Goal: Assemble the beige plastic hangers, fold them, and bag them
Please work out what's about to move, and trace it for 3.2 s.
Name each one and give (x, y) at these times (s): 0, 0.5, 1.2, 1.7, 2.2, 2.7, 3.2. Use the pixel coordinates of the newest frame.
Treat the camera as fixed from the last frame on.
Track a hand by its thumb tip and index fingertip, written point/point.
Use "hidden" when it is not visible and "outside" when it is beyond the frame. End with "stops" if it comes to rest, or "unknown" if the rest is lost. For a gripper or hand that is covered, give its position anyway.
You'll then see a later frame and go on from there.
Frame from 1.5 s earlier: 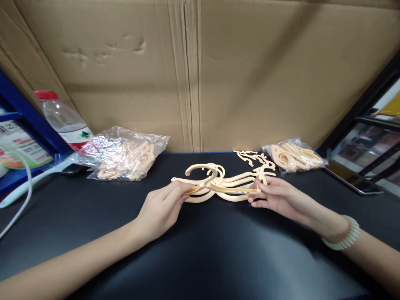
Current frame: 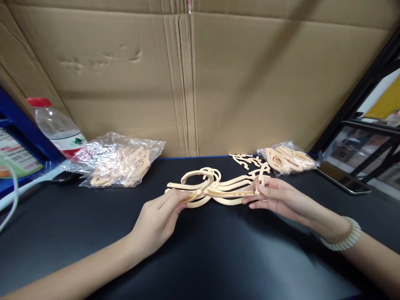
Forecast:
beige plastic folding hanger: (206, 191) (207, 192) (204, 185) (195, 177) (213, 204) (209, 200) (209, 187)
beige hanger end piece: (262, 173) (256, 176) (268, 171) (282, 172) (276, 199) (268, 199) (272, 191)
left hand: (182, 203)/(192, 198) (183, 204)/(193, 199) (182, 205)/(193, 196) (185, 201)/(191, 193) (190, 214)/(195, 217) (190, 215)/(201, 202) (196, 198)/(199, 180)
right hand: (256, 187)/(254, 191) (254, 193)/(253, 196) (254, 188)/(257, 192) (267, 177)/(263, 172) (278, 193)/(280, 191) (257, 185)/(251, 181) (230, 197)/(229, 175)

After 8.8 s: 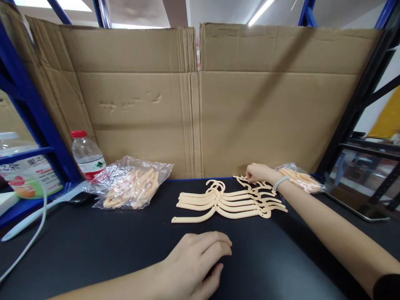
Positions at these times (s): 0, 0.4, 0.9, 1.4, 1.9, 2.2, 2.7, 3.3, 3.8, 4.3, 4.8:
beige plastic folding hanger: (215, 208) (215, 208) (215, 208) (216, 209) (226, 208) (237, 216) (246, 216) (250, 222) (249, 228) (246, 221) (246, 204)
beige hanger end piece: (271, 209) (271, 209) (271, 210) (272, 210) (295, 230) (297, 231) (295, 222) (295, 221) (299, 228) (308, 236) (317, 234)
beige hanger end piece: (244, 179) (245, 168) (200, 198) (169, 194) (170, 194) (171, 201) (178, 206) (183, 212) (180, 213) (177, 213) (178, 209)
left hand: (217, 265)/(233, 257) (217, 258)/(230, 251) (216, 219)/(211, 220) (184, 207)/(179, 213) (180, 208)/(179, 209) (188, 213)/(186, 213) (194, 221)/(190, 223) (195, 230)/(191, 230) (198, 230)/(189, 233) (199, 226)/(191, 229) (209, 256)/(214, 261)
right hand: (245, 180)/(247, 178) (246, 168)/(247, 171) (200, 199)/(205, 201) (221, 213)/(225, 215) (227, 212)/(230, 217) (235, 218)/(241, 232) (245, 218)/(244, 229) (248, 223)/(242, 232) (247, 230)/(241, 237) (242, 223)/(241, 234) (242, 204)/(243, 208)

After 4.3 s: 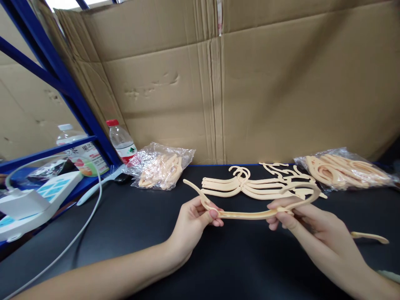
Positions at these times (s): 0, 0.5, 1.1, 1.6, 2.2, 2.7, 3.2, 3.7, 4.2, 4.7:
beige plastic folding hanger: (280, 211) (279, 192) (262, 209) (256, 206) (257, 203) (258, 209) stops
beige hanger end piece: (364, 236) (377, 234) (354, 224) (332, 210) (356, 217) (340, 223) stops
beige hanger end piece: (201, 195) (202, 192) (198, 198) (174, 217) (182, 214) (188, 214) stops
beige hanger end piece: hidden hidden hidden hidden hidden hidden (302, 171) (300, 167) (301, 158) (256, 180)
left hand: (225, 211)/(216, 212) (237, 241)/(242, 245) (238, 276)/(246, 227) (216, 229)/(224, 212) (221, 234)/(235, 224) (230, 255)/(249, 258) (230, 253)/(248, 258) (230, 255)/(248, 260) (231, 254)/(248, 261) (236, 224)/(241, 212)
right hand: (277, 212)/(274, 224) (276, 192)/(275, 196) (265, 209)/(254, 186) (266, 212)/(258, 200) (277, 186)/(273, 186) (301, 171)/(294, 173) (303, 165)/(297, 167) (303, 171)/(307, 174) (302, 161)/(310, 167) (254, 188)/(257, 190)

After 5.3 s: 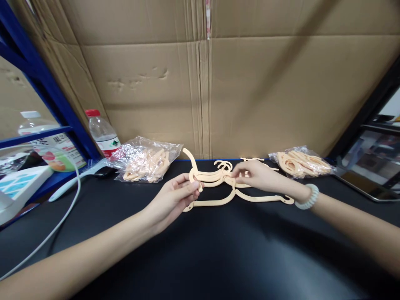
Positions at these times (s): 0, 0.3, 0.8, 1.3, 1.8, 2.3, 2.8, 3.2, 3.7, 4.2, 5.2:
beige plastic folding hanger: (224, 179) (226, 179) (229, 160) (250, 161) (264, 177) (261, 183) (261, 187) (259, 186) (258, 194) (254, 171) (236, 193)
beige hanger end piece: (193, 165) (194, 169) (206, 184) (181, 182) (184, 179) (188, 182) (189, 183) (189, 182) (183, 182) (177, 184) (179, 195)
left hand: (203, 184)/(198, 184) (208, 188)/(202, 191) (216, 200)/(209, 203) (203, 192)/(198, 189) (201, 189)/(196, 193) (203, 194)/(197, 199) (202, 194)/(199, 199) (202, 194)/(197, 199) (202, 194)/(191, 197) (202, 195)/(195, 199) (219, 258)/(223, 209)
right hand: (234, 180)/(232, 180) (245, 186)/(246, 187) (245, 168)/(245, 169) (263, 172)/(258, 173) (270, 187)/(264, 181) (269, 190)/(262, 188) (269, 192)/(262, 192) (269, 193)/(263, 191) (267, 199)/(259, 197) (267, 194)/(261, 185) (258, 207)/(256, 211)

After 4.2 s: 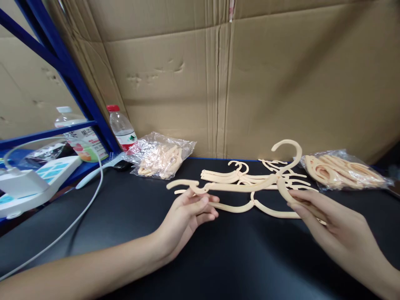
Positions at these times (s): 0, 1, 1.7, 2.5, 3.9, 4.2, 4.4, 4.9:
beige plastic folding hanger: (279, 178) (253, 200) (253, 198) (253, 195) stops
beige hanger end piece: (188, 184) (190, 195) (190, 191) stops
left hand: (215, 201)/(207, 203) (231, 275)/(237, 217) (230, 254)/(233, 212) unknown
right hand: (295, 208)/(287, 196) (281, 221)/(277, 224) (283, 210)/(274, 208) (289, 198)/(280, 196) (310, 163)/(300, 160) (299, 154)/(292, 156) (284, 158)/(281, 158) (268, 161)/(272, 161)

